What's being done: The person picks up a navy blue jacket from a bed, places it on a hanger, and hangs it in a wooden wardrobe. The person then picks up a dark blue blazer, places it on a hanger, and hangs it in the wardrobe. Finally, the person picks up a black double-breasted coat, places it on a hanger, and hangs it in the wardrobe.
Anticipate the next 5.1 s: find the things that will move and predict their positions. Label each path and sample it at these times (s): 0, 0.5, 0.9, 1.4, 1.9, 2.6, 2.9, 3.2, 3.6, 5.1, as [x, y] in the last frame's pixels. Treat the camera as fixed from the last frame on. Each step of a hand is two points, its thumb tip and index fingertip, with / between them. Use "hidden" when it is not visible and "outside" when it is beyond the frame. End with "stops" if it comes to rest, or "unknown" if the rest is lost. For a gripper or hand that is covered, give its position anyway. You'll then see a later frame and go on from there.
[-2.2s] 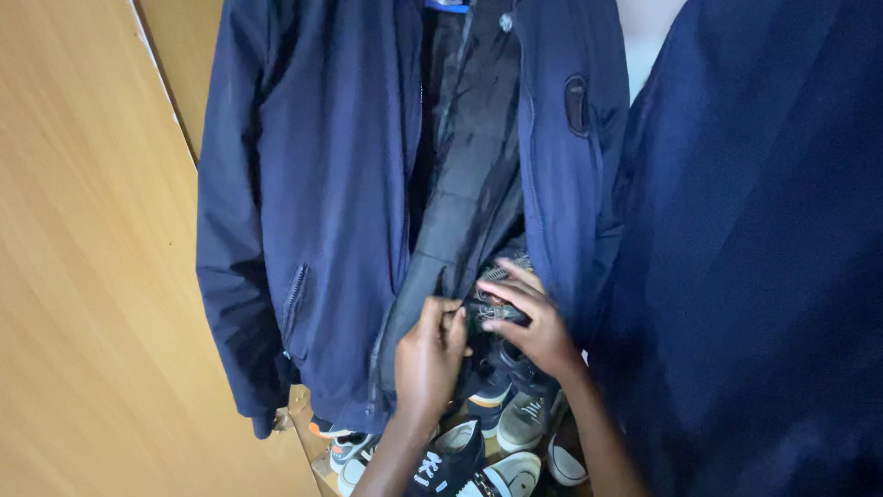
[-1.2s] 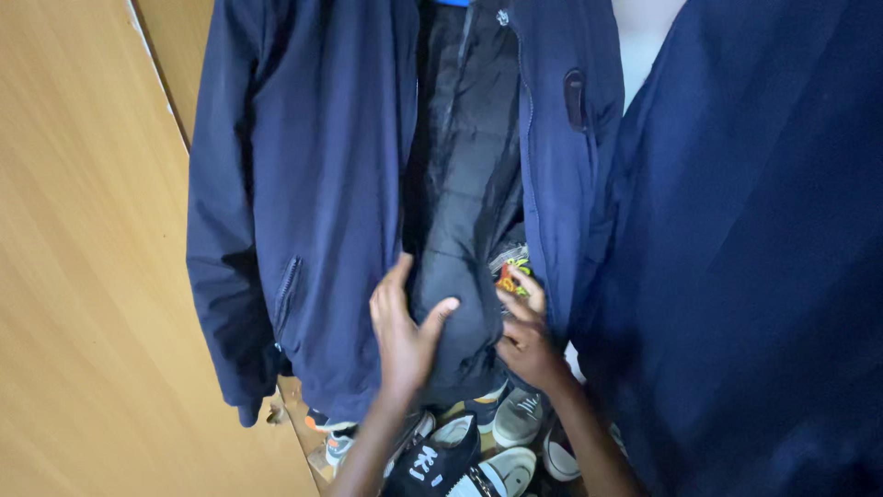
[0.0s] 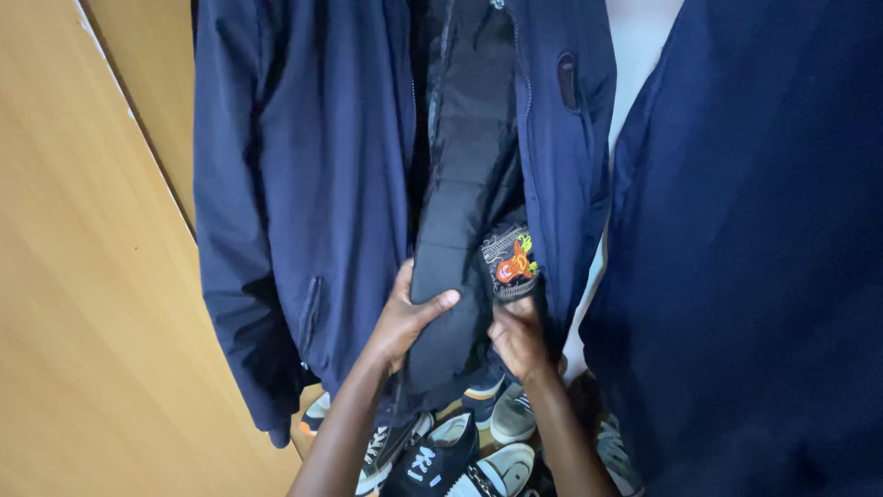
navy zip jacket: [375, 207] [375, 207] [375, 207] [386, 198] [388, 203] [385, 178] [404, 169] [400, 173] [248, 246] [248, 246]
black quilted jacket: [462, 207] [468, 213] [466, 213] [449, 193] [438, 193] [435, 146] stops
plain navy blazer: [752, 262] [752, 262] [752, 262] [752, 262] [752, 262] [752, 262] [752, 262] [752, 262] [752, 262] [638, 171]
left hand: [455, 298]/[440, 261] [472, 316]/[461, 259] [461, 290]/[449, 277] [448, 269]/[428, 261] [461, 351]/[432, 306] [351, 349]/[377, 343] [405, 369]/[402, 363] [430, 384]/[436, 381] [468, 365]/[476, 355] [465, 250]/[481, 226]
right hand: [495, 300]/[496, 277] [480, 308]/[493, 280] [493, 320]/[502, 305] [515, 321]/[535, 307] [467, 355]/[478, 346] [453, 301]/[443, 297] [459, 274]/[456, 269] [472, 296]/[471, 295] [472, 265]/[472, 260] outside

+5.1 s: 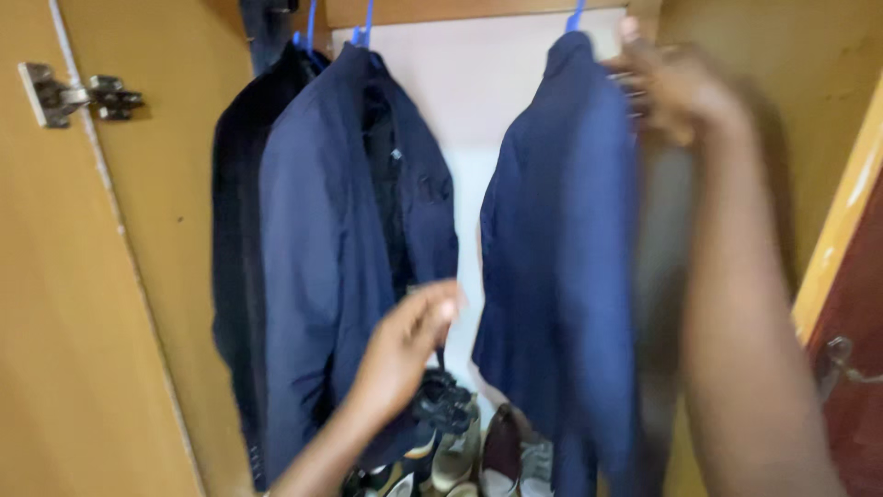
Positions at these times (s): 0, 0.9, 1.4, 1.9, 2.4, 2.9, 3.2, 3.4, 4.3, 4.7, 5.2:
plain navy blazer: [566, 255] [494, 233] [349, 475] outside hidden hidden hidden hidden hidden hidden hidden
blue plastic hanger: [574, 23] [622, 20] [338, 333] hidden hidden hidden hidden hidden hidden hidden hidden
left hand: [449, 307]/[458, 294] [459, 47]/[421, 41] outside unknown
right hand: [625, 38]/[615, 83] [552, 196]/[575, 176] [438, 223]/[461, 173] outside unknown

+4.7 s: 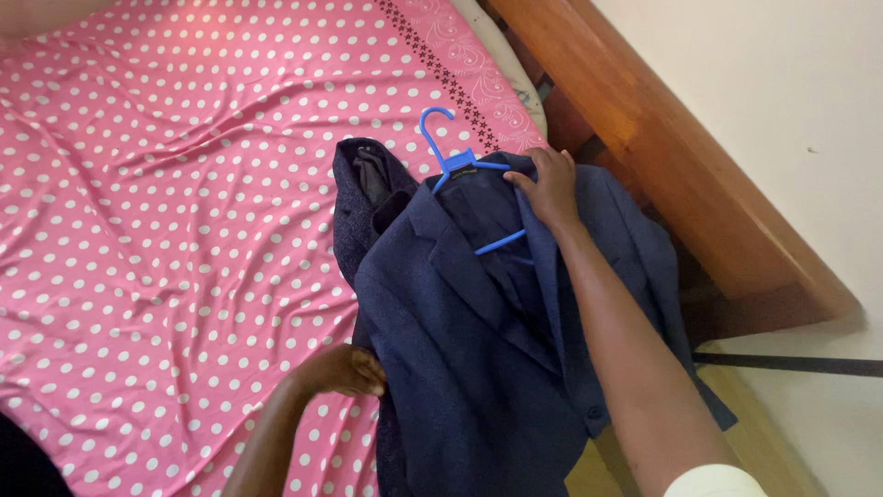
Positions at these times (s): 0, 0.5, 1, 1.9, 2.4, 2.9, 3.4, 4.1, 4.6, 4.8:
blue plastic hanger: [457, 162] [284, 317] stops
speckled dark blue blazer: [359, 228] [389, 211] [307, 309] outside outside outside [136, 490] [188, 419] [144, 425] [143, 468]
left hand: [379, 386]/[380, 375] [395, 237]/[360, 244] [243, 265]/[244, 246] unknown
right hand: [504, 174]/[522, 153] [360, 358]/[361, 305] [350, 363]/[376, 291] [296, 345]/[291, 306] outside outside [242, 371]/[275, 332] outside outside outside

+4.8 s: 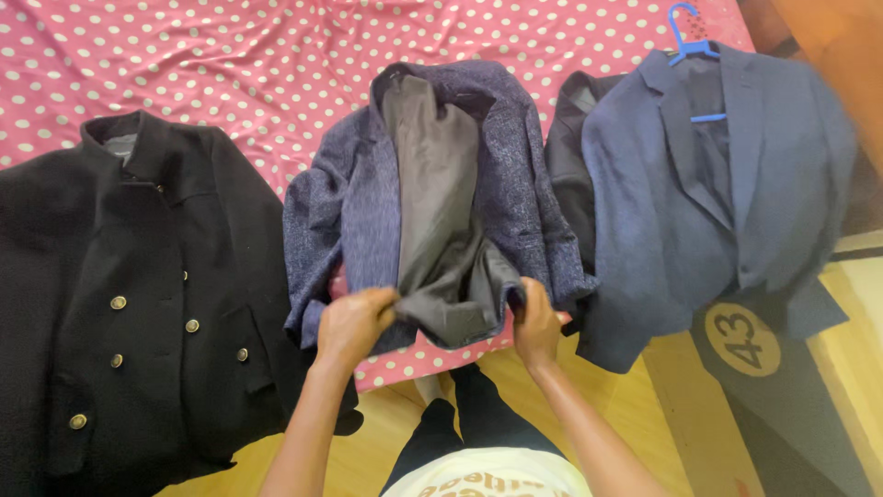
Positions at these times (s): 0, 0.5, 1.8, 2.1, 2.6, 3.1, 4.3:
speckled dark blue blazer: [435, 214] [438, 240] [435, 229] [426, 236] [437, 238] [444, 240] [427, 208]
left hand: [389, 314]/[391, 301] [447, 349]/[446, 336] [412, 314]/[419, 310] [447, 329]/[437, 322] [490, 336]/[487, 302] [484, 248]/[491, 254] [335, 201]/[327, 203]
right hand: [509, 304]/[516, 287] [533, 314]/[547, 291] [633, 258]/[657, 246] [504, 302]/[522, 288] [545, 277]/[556, 267] [527, 286]/[530, 292] [508, 142]/[514, 139]

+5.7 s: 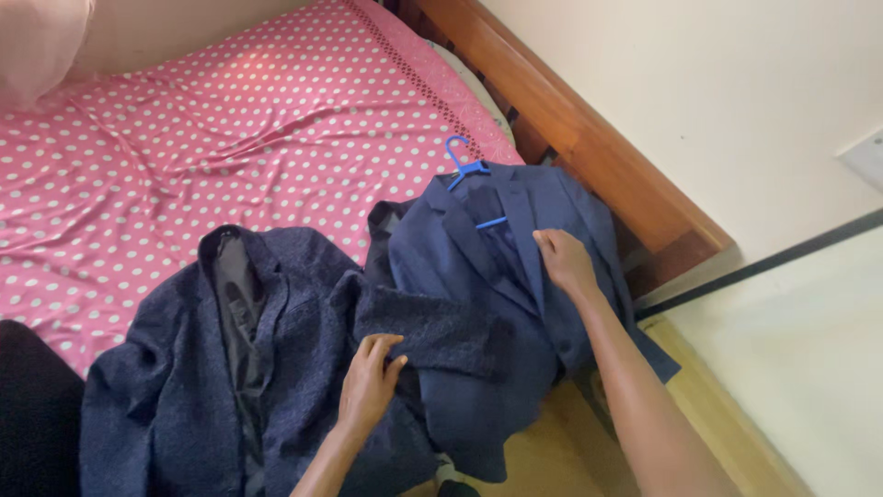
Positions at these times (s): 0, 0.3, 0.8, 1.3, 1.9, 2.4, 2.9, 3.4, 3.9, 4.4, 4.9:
plain navy blazer: [510, 290] [508, 288] [525, 304] [537, 297] [639, 486] outside [365, 488] [357, 459] [343, 447] [316, 439] [335, 394]
blue plastic hanger: [469, 168] [477, 162] [489, 171] [564, 177] outside hidden outside [238, 386] [213, 348] [166, 304] [159, 268]
speckled dark blue blazer: [248, 373] [272, 342] [271, 364] [258, 394] [213, 476] [118, 418] [118, 418] [118, 418] [79, 399] outside outside
left hand: [403, 360]/[398, 339] [470, 337]/[463, 289] [397, 326]/[381, 314] [405, 340]/[386, 315] [360, 404]/[363, 387] outside outside [226, 440]/[215, 430] [161, 451]/[151, 446] outside [183, 481]/[197, 461]
right hand: [538, 234]/[540, 237] [514, 190]/[521, 169] [497, 187]/[515, 172] [556, 192]/[588, 174] [864, 472]/outside outside [277, 469]/[355, 443] [327, 363]/[342, 354] [295, 340]/[314, 332] [191, 307]/[234, 302] [171, 277]/[198, 270]

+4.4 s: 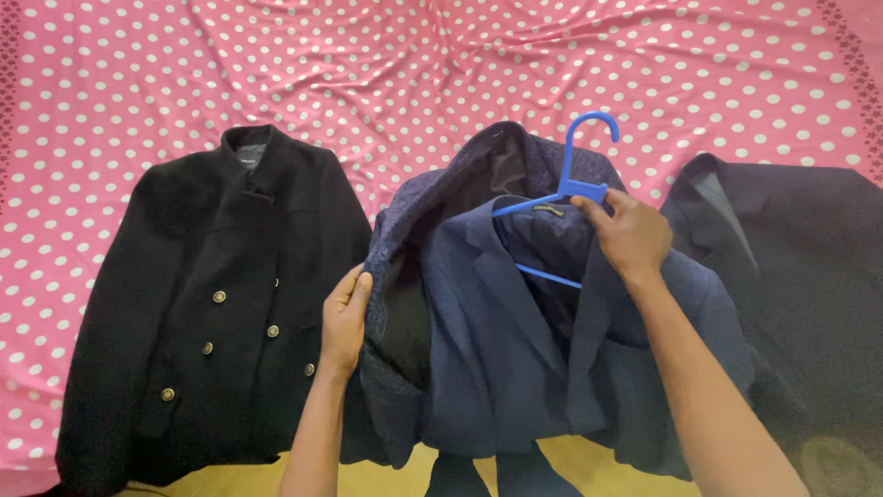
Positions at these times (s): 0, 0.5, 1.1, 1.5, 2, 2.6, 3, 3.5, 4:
plain navy blazer: [566, 352] [604, 310] [607, 318] [609, 365] [680, 460] outside outside outside outside
blue plastic hanger: [581, 191] [562, 154] [532, 232] [532, 355] [617, 375] outside outside hidden hidden
speckled dark blue blazer: [435, 235] [511, 211] [547, 216] [550, 260] [625, 348] hidden hidden hidden hidden
left hand: [369, 275]/[378, 262] [534, 348]/[544, 336] [463, 262]/[456, 232] [448, 336]/[457, 309] [503, 360]/[529, 322] outside outside unknown
right hand: [576, 199]/[597, 207] [559, 163]/[569, 163] [548, 226]/[543, 234] [512, 287]/[530, 246] [684, 292]/[684, 274] outside outside outside outside

